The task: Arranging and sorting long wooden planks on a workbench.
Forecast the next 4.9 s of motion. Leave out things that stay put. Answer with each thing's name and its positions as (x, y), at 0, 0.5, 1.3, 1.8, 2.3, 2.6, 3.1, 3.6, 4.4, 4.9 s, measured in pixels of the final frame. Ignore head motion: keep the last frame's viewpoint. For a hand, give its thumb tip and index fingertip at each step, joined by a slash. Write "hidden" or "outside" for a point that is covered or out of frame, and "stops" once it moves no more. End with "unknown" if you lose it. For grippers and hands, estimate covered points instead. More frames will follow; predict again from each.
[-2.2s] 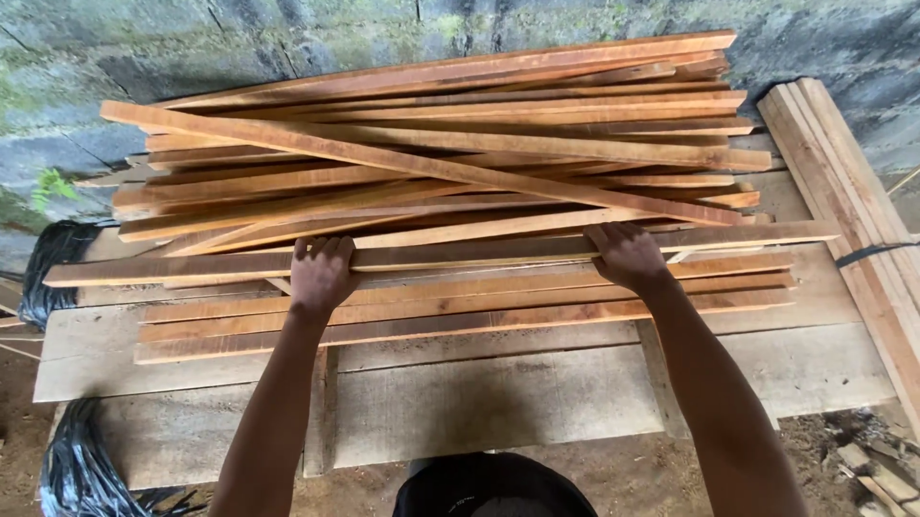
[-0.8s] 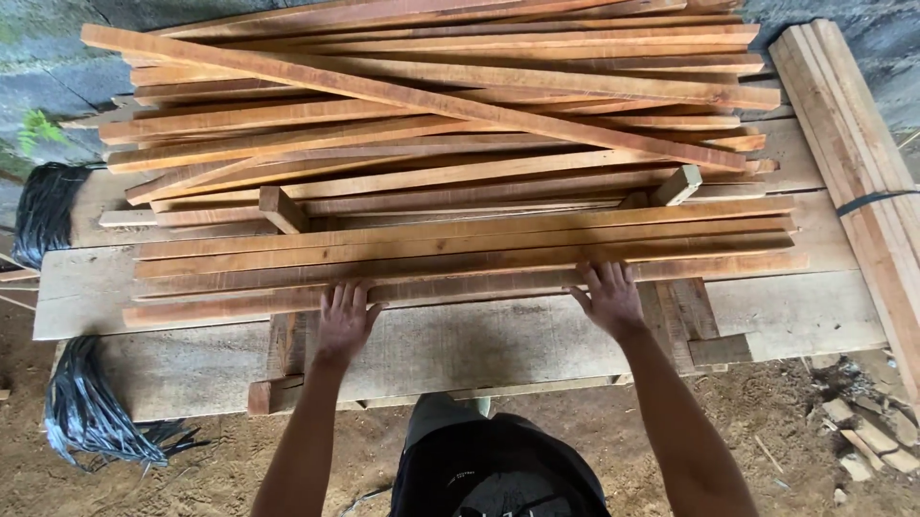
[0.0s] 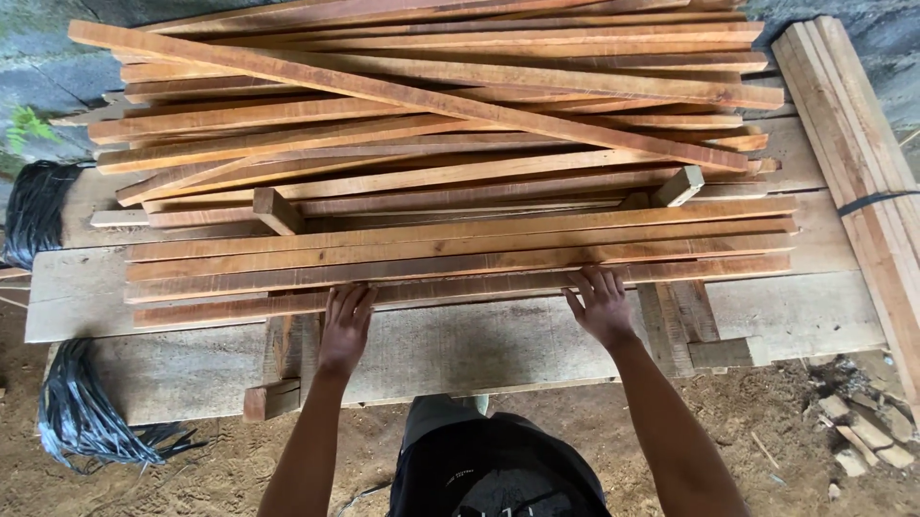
left hand: (370, 311)/(371, 288) (371, 301)/(358, 262) (417, 290)/(398, 235) (425, 282)/(398, 224) (425, 281)/(396, 222) (415, 258)/(392, 223) (402, 247)/(388, 224) (401, 244)/(386, 227) (401, 247)/(389, 229) (399, 227)/(388, 223)
right hand: (562, 291)/(576, 272) (566, 285)/(582, 255) (540, 280)/(551, 216) (536, 278)/(544, 212) (532, 271)/(541, 213) (529, 254)/(538, 213) (528, 248)/(543, 216) (529, 247)/(549, 215) (530, 245)/(549, 217) (540, 216)/(552, 219)

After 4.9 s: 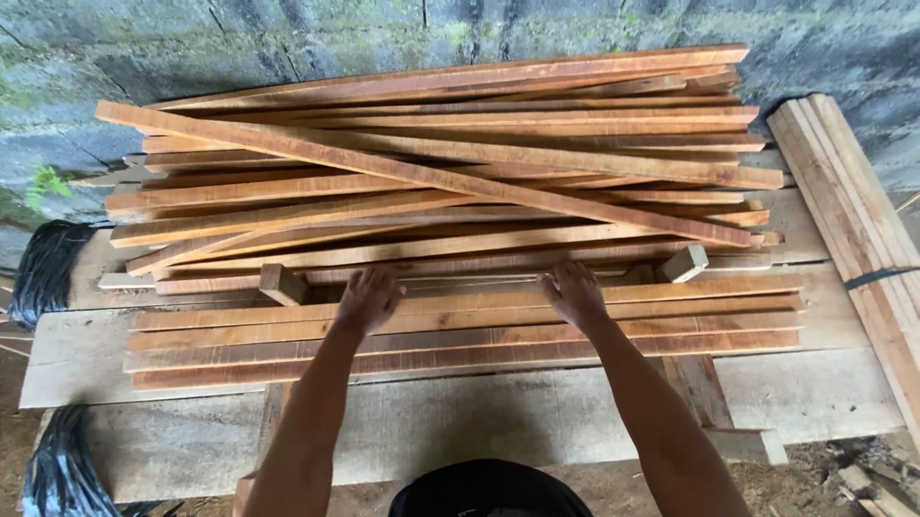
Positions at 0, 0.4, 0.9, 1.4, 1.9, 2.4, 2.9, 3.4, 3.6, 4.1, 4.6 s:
orange wooden plank: (427, 177) (427, 177) (429, 148) (419, 158) (435, 216) (461, 259) (455, 307) (462, 343) (459, 342) (461, 352) (463, 365)
left hand: (402, 289)/(391, 284) (378, 214)/(377, 197) (364, 164)/(346, 125) (354, 176)/(335, 145) (323, 205)/(317, 205) (368, 268)/(340, 243) (361, 311)/(339, 286) (377, 351)/(354, 328) (372, 349)/(351, 331) (376, 366)/(354, 340) (378, 374)/(356, 346)
right hand: (541, 278)/(553, 279) (546, 227)/(560, 211) (528, 201)/(555, 166) (549, 196)/(565, 177) (588, 212)/(594, 208) (582, 273)/(602, 244) (596, 305)/(609, 283) (583, 332)/(596, 307) (576, 331)/(592, 316) (577, 348)/(594, 320) (578, 351)/(592, 323)

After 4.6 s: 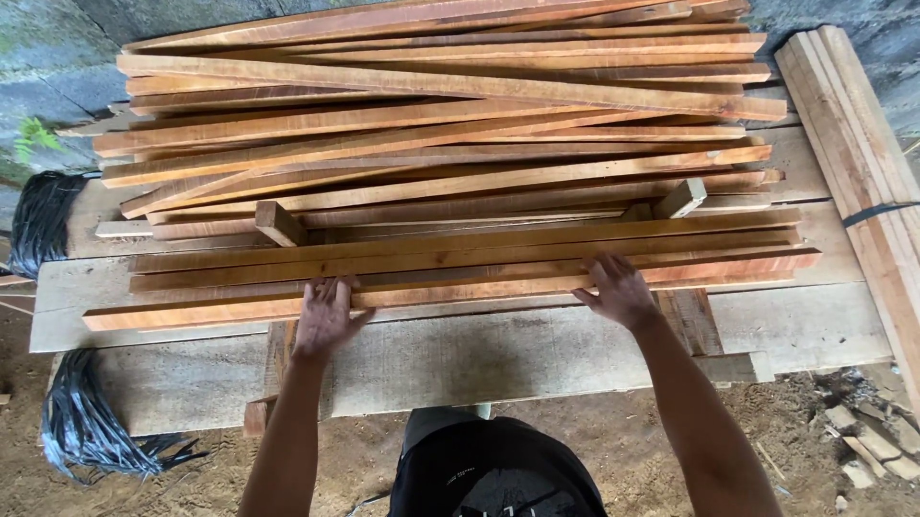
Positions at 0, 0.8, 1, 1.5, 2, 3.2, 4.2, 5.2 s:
left hand: (375, 312)/(353, 285) (376, 314)/(362, 289) (376, 313)/(361, 282) (375, 309)/(369, 289) (378, 308)/(368, 283) (423, 307)/(407, 241) (404, 306)/(395, 240) (403, 318)/(386, 245)
right hand: (571, 290)/(585, 262) (570, 298)/(581, 276) (567, 296)/(578, 268) (574, 294)/(576, 276) (569, 295)/(579, 270) (537, 299)/(549, 227) (523, 299)/(532, 223) (524, 305)/(536, 234)

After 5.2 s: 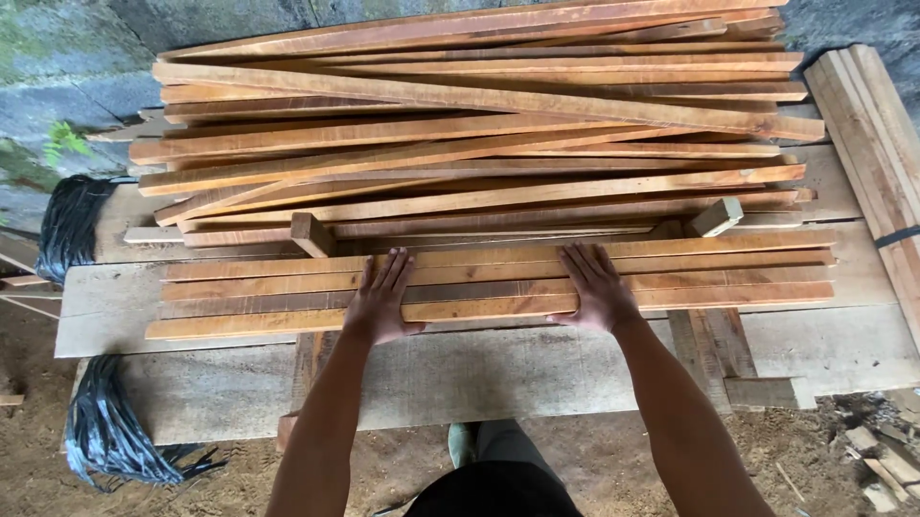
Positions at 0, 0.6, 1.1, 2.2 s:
left hand: (425, 332)/(410, 256) (423, 333)/(408, 258) (519, 316)/(510, 260) (597, 316)/(580, 255)
right hand: (548, 321)/(562, 249) (545, 321)/(561, 249) (542, 320)/(560, 246) (662, 315)/(665, 251)

